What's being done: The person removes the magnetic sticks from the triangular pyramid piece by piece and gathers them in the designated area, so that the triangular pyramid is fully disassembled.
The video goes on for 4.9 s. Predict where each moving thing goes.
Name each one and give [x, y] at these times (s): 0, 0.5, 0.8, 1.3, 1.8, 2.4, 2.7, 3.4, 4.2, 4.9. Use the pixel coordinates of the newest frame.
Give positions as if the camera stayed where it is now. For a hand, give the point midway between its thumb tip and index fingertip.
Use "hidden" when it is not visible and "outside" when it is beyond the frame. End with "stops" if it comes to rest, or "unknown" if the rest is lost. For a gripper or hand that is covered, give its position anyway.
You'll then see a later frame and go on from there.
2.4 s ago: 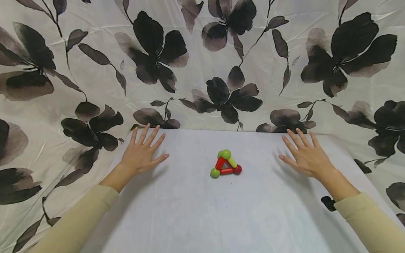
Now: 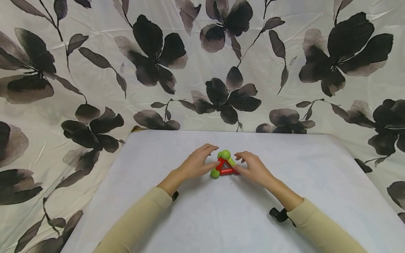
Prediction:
green magnetic ball: [226, 155] [226, 154] [227, 155] [227, 155] [226, 155] [220, 152] [218, 153] [210, 155] [203, 163] [203, 167]
red magnetic stick: [220, 164] [220, 166] [220, 168] [220, 167] [220, 167] [220, 164] [220, 165] [215, 166] [212, 170] [213, 172]
left hand: [213, 155] [221, 155] [222, 155] [223, 155] [223, 155] [217, 152] [215, 152] [206, 155] [198, 163] [198, 168]
right hand: [228, 160] [221, 162] [222, 162] [222, 162] [222, 162] [225, 161] [227, 160] [238, 162] [245, 167] [245, 167]

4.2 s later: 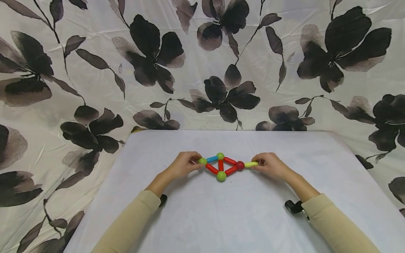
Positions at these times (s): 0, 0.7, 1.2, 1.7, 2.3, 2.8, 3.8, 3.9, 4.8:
right hand: [245, 165] [245, 165] [243, 158] [216, 170] [205, 173] [205, 173] [209, 174] stops

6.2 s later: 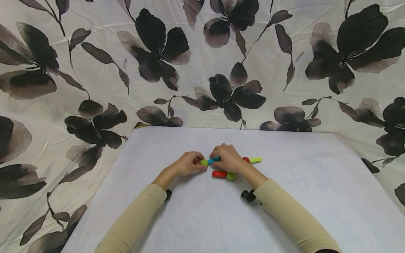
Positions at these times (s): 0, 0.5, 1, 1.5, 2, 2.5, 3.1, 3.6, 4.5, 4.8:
green magnetic ball: [204, 164] [204, 164] [203, 165] [203, 164] [203, 161] [209, 148] [219, 137] stops
left hand: [200, 164] [200, 164] [198, 165] [199, 164] [199, 160] [204, 148] [213, 136] [215, 135] [207, 159] [210, 174]
right hand: [205, 161] [204, 162] [205, 161] [209, 159] [221, 164] [221, 177] stops

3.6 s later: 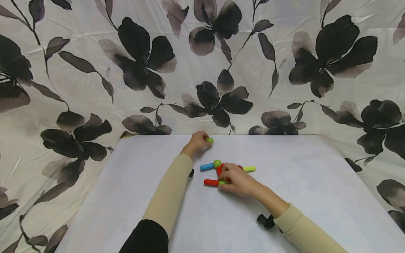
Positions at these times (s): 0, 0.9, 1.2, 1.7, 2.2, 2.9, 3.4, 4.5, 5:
red magnetic stick: [211, 183] [211, 183] [211, 183] [211, 184] [211, 184] [208, 183] [204, 181] [183, 155] [182, 153]
left hand: [204, 141] [197, 166] [201, 181] [203, 186] [203, 186] [201, 185] [195, 184] [176, 157] [175, 154]

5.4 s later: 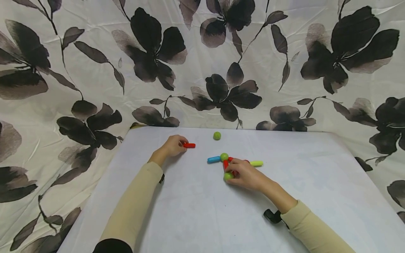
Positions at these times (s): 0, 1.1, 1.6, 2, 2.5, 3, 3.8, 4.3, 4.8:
blue magnetic stick: [214, 160] [214, 160] [214, 160] [214, 160] [214, 160] [213, 160] [187, 153] stops
left hand: [182, 146] [201, 159] [207, 161] [206, 162] [206, 162] [205, 162] [181, 154] stops
right hand: [220, 177] [218, 157] stops

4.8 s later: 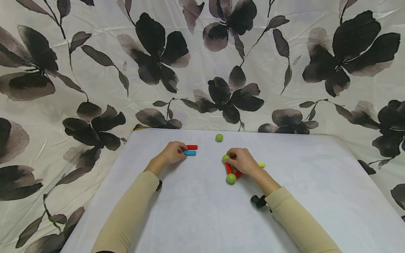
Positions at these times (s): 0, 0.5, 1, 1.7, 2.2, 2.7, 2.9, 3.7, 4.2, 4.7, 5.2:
left hand: [182, 153] [179, 152] [197, 166] [219, 179] [218, 178] [218, 177] [217, 177] [212, 175] stops
right hand: [219, 158] [223, 157] [232, 172] [227, 176] [223, 177] [223, 177] [223, 178] [226, 178] [222, 173] [216, 169] [216, 170]

